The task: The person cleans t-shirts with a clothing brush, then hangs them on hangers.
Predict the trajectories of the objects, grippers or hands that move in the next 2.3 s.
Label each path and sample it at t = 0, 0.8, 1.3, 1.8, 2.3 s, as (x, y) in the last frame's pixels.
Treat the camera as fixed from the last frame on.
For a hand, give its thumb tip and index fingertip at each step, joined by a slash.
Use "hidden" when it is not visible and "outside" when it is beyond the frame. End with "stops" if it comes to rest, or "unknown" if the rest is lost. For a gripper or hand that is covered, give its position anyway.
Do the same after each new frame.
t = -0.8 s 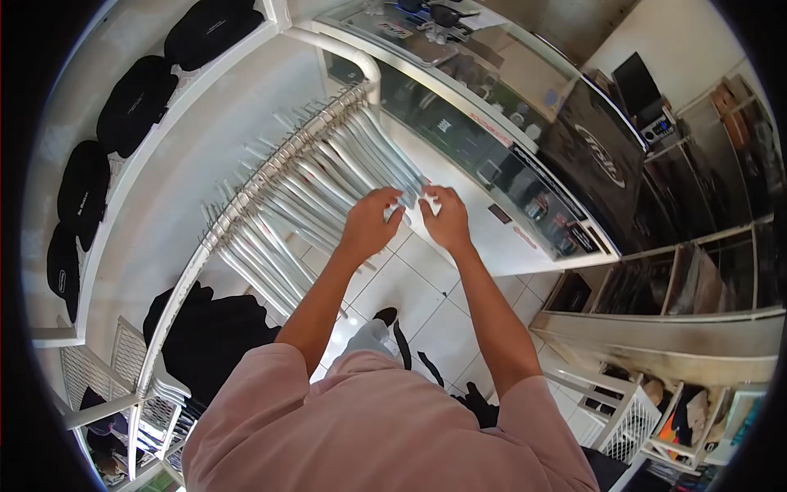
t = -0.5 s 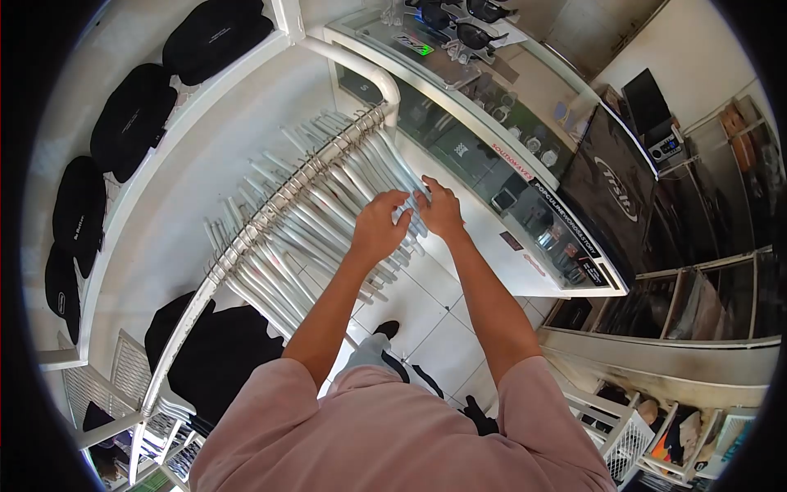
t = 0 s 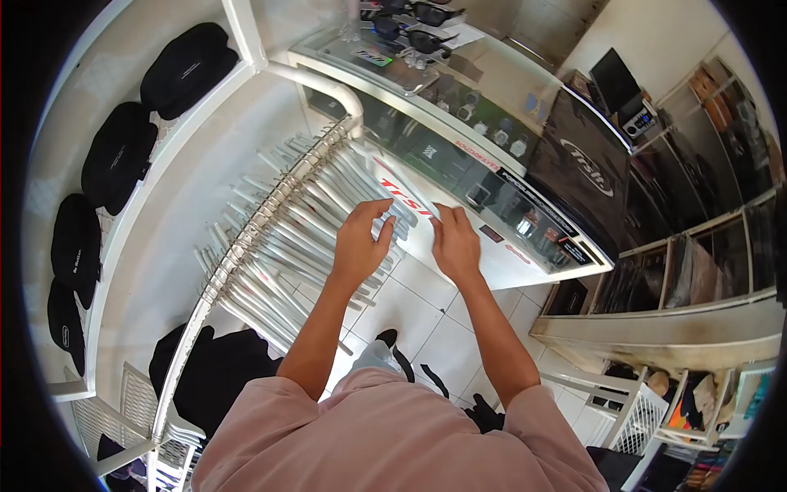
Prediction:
left hand: (391, 219)/(389, 202) (538, 485)/(545, 475) (568, 474)/(578, 482) (595, 486)/(598, 486) (590, 485)/(592, 487)
right hand: (435, 221)/(435, 206) outside outside outside outside

